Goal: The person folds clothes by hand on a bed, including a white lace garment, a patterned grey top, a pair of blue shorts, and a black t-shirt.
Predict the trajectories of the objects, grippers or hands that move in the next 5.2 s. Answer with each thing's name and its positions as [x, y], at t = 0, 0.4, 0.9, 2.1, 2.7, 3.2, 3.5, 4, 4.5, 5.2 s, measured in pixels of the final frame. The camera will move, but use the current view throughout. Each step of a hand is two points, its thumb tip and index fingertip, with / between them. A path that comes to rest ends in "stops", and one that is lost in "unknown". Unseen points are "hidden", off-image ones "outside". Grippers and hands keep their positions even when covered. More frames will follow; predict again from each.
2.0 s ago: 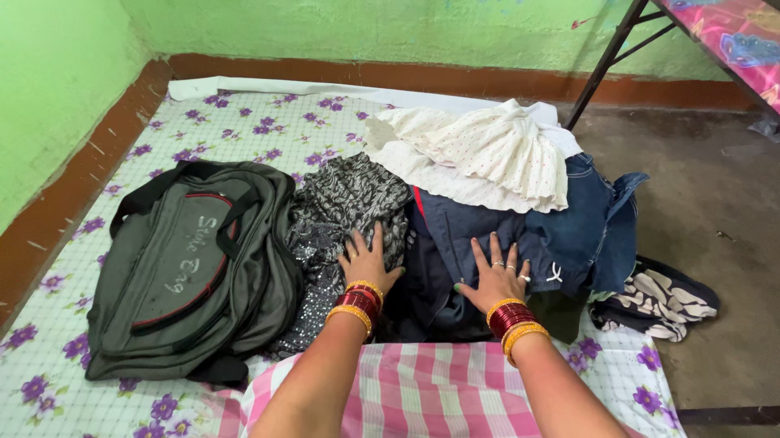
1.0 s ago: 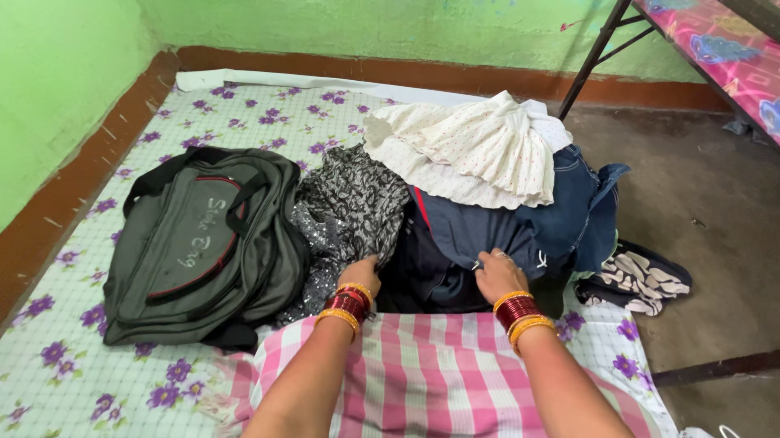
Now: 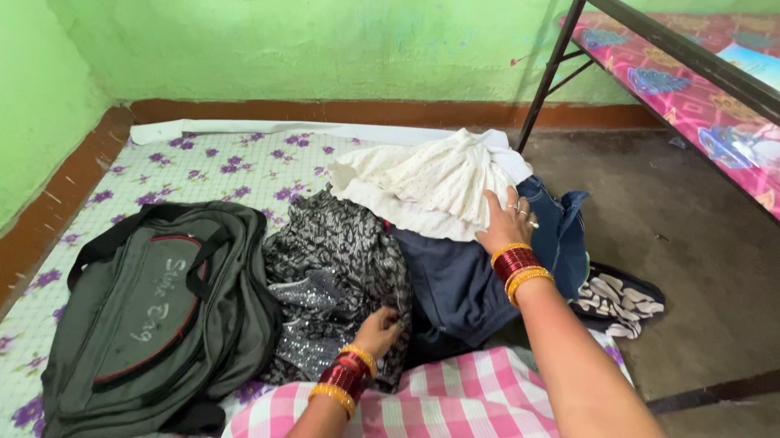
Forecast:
white dotted skirt: [433, 183] [435, 188] [445, 240] [430, 287] [415, 302] [426, 322] [426, 312] [475, 329] [465, 327] [482, 339]
black and grey paisley sequined top: [335, 280] [366, 271] stops
left hand: [399, 326]/[395, 314] [404, 284]/[416, 296] [429, 290]/[432, 272] [415, 284]/[434, 287] [399, 313]/[426, 307] [408, 301]/[432, 294] [392, 303]/[413, 296] [414, 301]/[399, 259] [388, 272]/[404, 254] [419, 331]/[427, 288]
right hand: [479, 235]/[488, 195] [510, 228]/[505, 218] [500, 360]/[483, 347] [445, 417]/[431, 372] [486, 314]/[496, 287] [522, 297]/[526, 269] [516, 263]/[510, 271] [482, 269]/[477, 266] [556, 278]/[537, 268] [576, 345]/[547, 296]

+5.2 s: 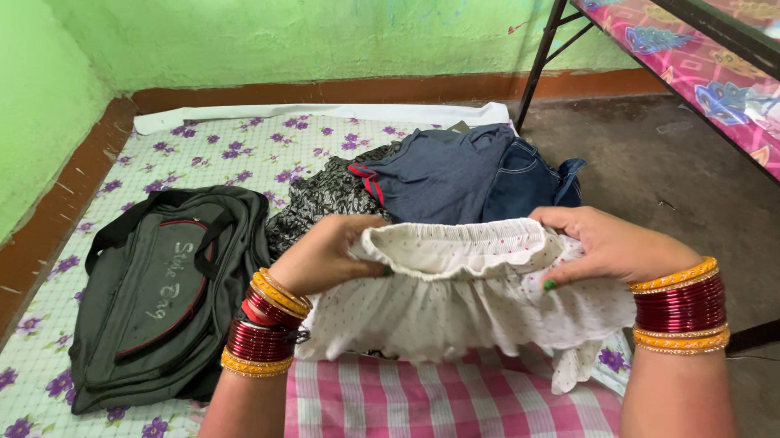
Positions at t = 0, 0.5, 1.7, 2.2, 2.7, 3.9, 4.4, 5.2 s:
white dotted skirt: [457, 290] [446, 269] [435, 266] [441, 258] [422, 241] [402, 272] [363, 215] [436, 229]
black and grey paisley sequined top: [319, 201] [319, 201] [319, 201] [319, 201] [319, 201] [319, 201] [319, 201] [351, 205]
grey-blue garment with red trim: [439, 173] [439, 173] [439, 173] [439, 173] [439, 173] [439, 173] [438, 179] [481, 173]
blue denim shorts: [530, 183] [530, 183] [530, 183] [530, 183] [530, 183] [530, 183] [530, 183] [534, 165]
left hand: [390, 279]/[398, 241] [387, 227]/[387, 222] [453, 266]/[465, 222] [455, 348]/[429, 264] [392, 268]/[423, 249] [372, 283]/[391, 263] [341, 214]/[318, 207] [421, 226]/[420, 210]
right hand: [539, 286]/[514, 244] [498, 229]/[498, 217] [461, 249]/[459, 224] [459, 223]/[452, 198] [470, 237]/[466, 212] [416, 261]/[433, 232] [417, 204]/[426, 165] [473, 196]/[477, 184]

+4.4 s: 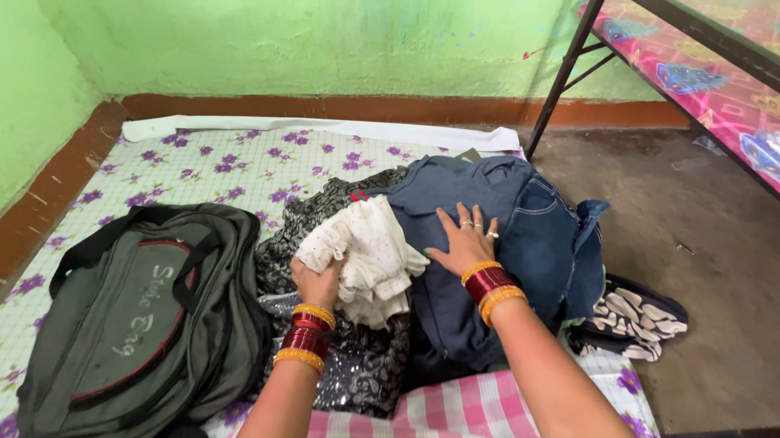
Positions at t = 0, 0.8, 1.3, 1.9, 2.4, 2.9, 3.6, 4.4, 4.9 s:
white dotted skirt: [366, 258] [445, 277] [532, 318] [453, 323] [437, 327] [475, 313] [388, 234] [315, 253] [300, 247]
black and grey paisley sequined top: [341, 328] [355, 255] [421, 256] [402, 254] [395, 254] [430, 226] [446, 332] [433, 266] [433, 266]
grey-blue garment with red trim: [461, 237] [500, 219] [618, 273] [611, 281] stops
blue denim shorts: [552, 249] [584, 244] [725, 336] [706, 385] stops
left hand: [342, 256]/[317, 246] [429, 272]/[428, 252] [513, 296]/[515, 282] [430, 305]/[433, 284] [369, 302]/[329, 290] [420, 286]/[423, 282] [430, 341]/[429, 343] [324, 305]/[319, 265] [310, 301]/[304, 263]
right hand: [428, 250]/[440, 208] [489, 242]/[493, 228] [591, 308]/[590, 292] [488, 313]/[483, 292] [464, 314]/[452, 308] [514, 304]/[500, 295] [422, 217]/[413, 210] [339, 276]/[339, 241] [313, 288]/[309, 253]

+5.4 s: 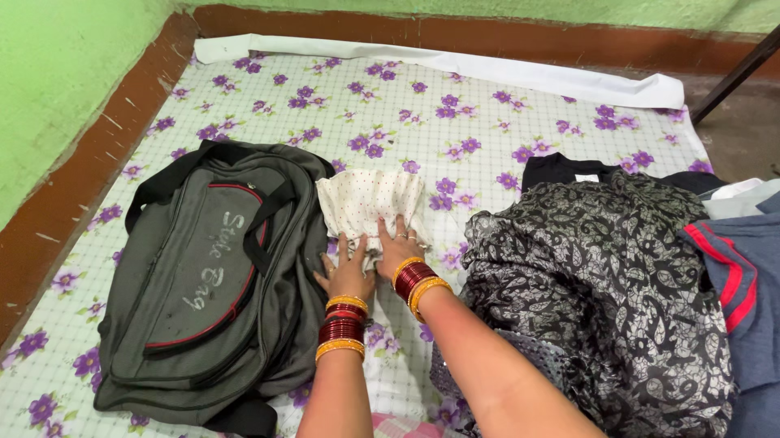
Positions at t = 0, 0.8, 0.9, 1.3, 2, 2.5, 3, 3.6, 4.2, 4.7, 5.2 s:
black and grey paisley sequined top: [591, 298] [591, 298] [591, 298] [591, 298] [659, 414] outside outside outside outside outside outside
left hand: [372, 273]/[366, 235] [345, 272]/[324, 245] [362, 270]/[340, 241] [510, 326]/[492, 279] [525, 388]/[510, 387] outside outside [589, 362]/[634, 366] [453, 372]/[459, 392] [624, 435]/[594, 395] outside
right hand: [378, 266]/[381, 217] [416, 277]/[428, 240] [433, 279]/[445, 244] [588, 301]/[615, 273] outside/[671, 411] outside/[759, 413] outside outside outside outside outside

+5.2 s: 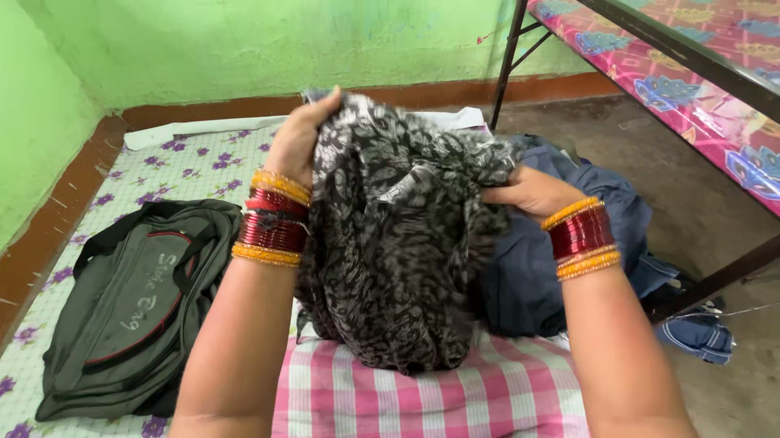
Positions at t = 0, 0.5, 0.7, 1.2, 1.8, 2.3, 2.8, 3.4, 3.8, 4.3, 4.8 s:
black and grey paisley sequined top: [400, 231] [415, 249] [391, 263] [406, 264] [432, 281] [406, 275] [405, 268] [411, 240] [389, 241] [399, 216] [399, 252]
left hand: [342, 85]/[354, 100] [316, 239]/[350, 221] [317, 187]/[311, 166] [311, 245]/[348, 194] [360, 188]/[381, 203] [398, 209]/[416, 207] [397, 207]/[410, 178] [422, 320]/[364, 234] [436, 343]/[413, 281] [359, 267]/[379, 250] [335, 267]/[356, 249]
right hand: [485, 196]/[483, 185] [524, 164]/[505, 158] [480, 243]/[470, 210] [535, 226]/[485, 193] [488, 181]/[479, 186] [426, 191]/[417, 167] [437, 226]/[424, 165] [426, 187]/[412, 144] [391, 192]/[380, 151] [453, 181]/[441, 162] [471, 269]/[480, 248]

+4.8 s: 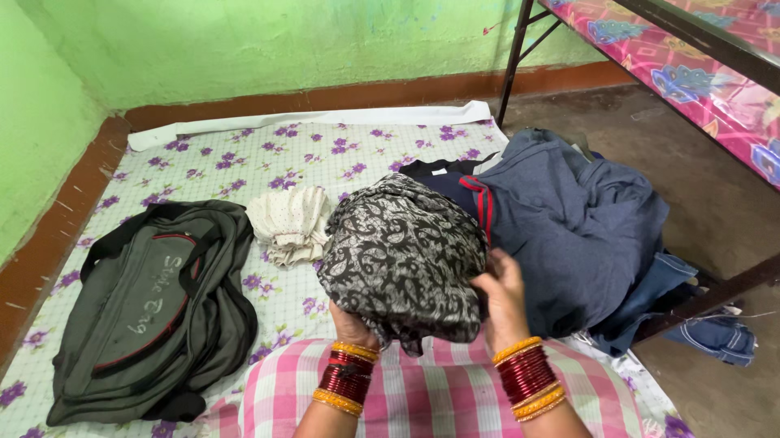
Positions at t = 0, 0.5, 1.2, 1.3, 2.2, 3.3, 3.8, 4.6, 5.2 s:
black and grey paisley sequined top: [402, 258] [409, 310] [405, 304] [402, 301] [338, 256] [272, 202] [279, 203] [279, 218] [279, 218]
left hand: [337, 275]/[358, 255] [343, 282]/[374, 270] [349, 274]/[384, 269] [341, 271]/[376, 266] [314, 265]/[319, 253] [257, 208]/[240, 197] [270, 207]/[248, 190] [420, 292]/[408, 259] [439, 333]/[426, 294]
right hand: [478, 273]/[487, 250] [439, 266]/[428, 217] [437, 273]/[430, 246] [435, 270]/[428, 245] [364, 226]/[355, 221] [294, 207]/[302, 197] [306, 209]/[328, 198] [456, 228]/[471, 218] [505, 248]/[514, 252]

